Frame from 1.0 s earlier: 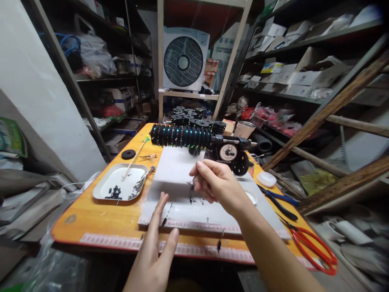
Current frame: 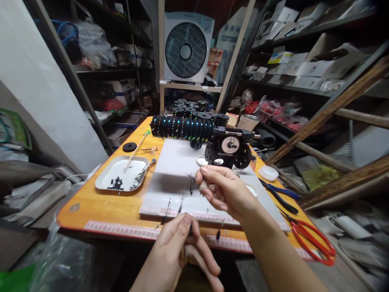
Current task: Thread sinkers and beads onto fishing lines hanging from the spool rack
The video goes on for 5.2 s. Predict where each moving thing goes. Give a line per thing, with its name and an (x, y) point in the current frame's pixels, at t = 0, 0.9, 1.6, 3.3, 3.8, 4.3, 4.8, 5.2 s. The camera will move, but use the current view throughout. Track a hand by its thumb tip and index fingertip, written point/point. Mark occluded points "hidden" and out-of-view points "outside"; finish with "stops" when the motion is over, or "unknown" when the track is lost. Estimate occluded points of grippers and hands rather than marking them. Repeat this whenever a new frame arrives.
fishing line strands with black sinkers and beads: (191, 191) (196, 180) (193, 188) (193, 188) (203, 174) (199, 181) (194, 188) (195, 188)
left hand: (189, 215)/(198, 239) (185, 182)/(194, 177) (197, 194)/(204, 215) unknown
right hand: (199, 167)/(198, 184) (199, 164)/(186, 167) (200, 150)/(206, 169) (200, 153)/(201, 170) (203, 144)/(188, 154) (202, 152)/(198, 165) stops

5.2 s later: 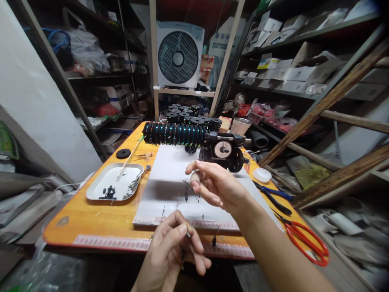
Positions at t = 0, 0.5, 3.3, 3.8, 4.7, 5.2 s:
fishing line strands with black sinkers and beads: (187, 196) (187, 194) hidden (171, 203) stops
fishing line with black sinker and small beads: hidden hidden hidden (197, 228) (179, 244) (188, 271)
left hand: (191, 221)/(189, 238) (178, 210)/(183, 220) (186, 176)/(192, 187) (182, 215)/(188, 220) (182, 249)/(190, 275) (184, 285)/outside
right hand: (195, 161)/(188, 174) (202, 158)/(199, 161) unknown

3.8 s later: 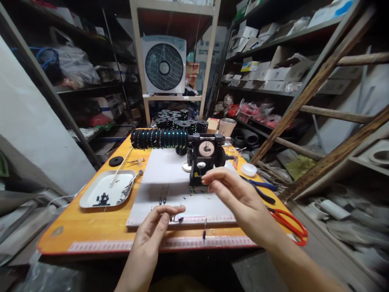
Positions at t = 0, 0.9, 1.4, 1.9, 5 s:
fishing line with black sinker and small beads: (181, 220) (166, 237) (176, 260) (175, 267) outside
left hand: (169, 211)/(175, 215) (169, 241)/(178, 264) (172, 273)/outside (172, 287)/outside unknown
right hand: (212, 182)/(204, 183) (168, 197)/(167, 219) (176, 198)/(182, 219) (177, 200)/(184, 218) (171, 271)/(167, 268)

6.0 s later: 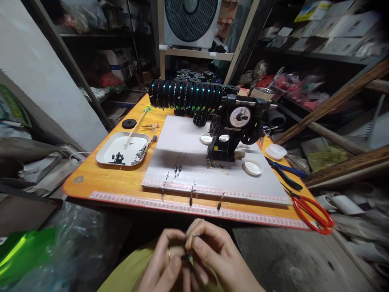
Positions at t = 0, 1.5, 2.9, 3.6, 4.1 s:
fishing line with black sinker and small beads: (187, 256) (200, 226) (181, 222) (206, 218) (204, 225)
right hand: (191, 237)/(191, 251) (210, 158)/(214, 182) (200, 183)/(197, 171) (211, 180)/(214, 207) (211, 181)/(217, 205)

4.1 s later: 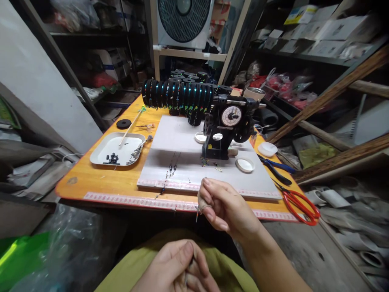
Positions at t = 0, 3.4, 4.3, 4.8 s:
fishing line with black sinker and small beads: (196, 221) (191, 232) (200, 223) (197, 237)
left hand: (192, 239)/(202, 273) (190, 240)/(195, 230) (199, 228)/(198, 247) (196, 242)/(196, 260)
right hand: (203, 178)/(209, 201) (208, 175)/(205, 195) (206, 168)/(216, 194) (204, 168)/(212, 191)

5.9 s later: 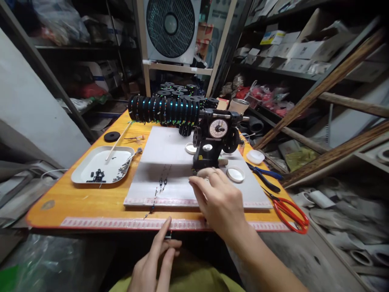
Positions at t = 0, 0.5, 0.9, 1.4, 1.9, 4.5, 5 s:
fishing line with black sinker and small beads: (170, 234) (207, 221) (196, 262) (195, 267) (193, 255) (198, 263) (197, 263)
left hand: (166, 245)/(167, 219) (187, 238)/(194, 220) (198, 267)/outside (187, 288)/outside (188, 276)/(208, 280) unknown
right hand: (199, 181)/(194, 185) (209, 196)/(203, 206) (199, 217)/(195, 233) (197, 214)/(196, 227) (200, 212)/(195, 226) (205, 203)/(214, 232) (205, 203)/(214, 230)

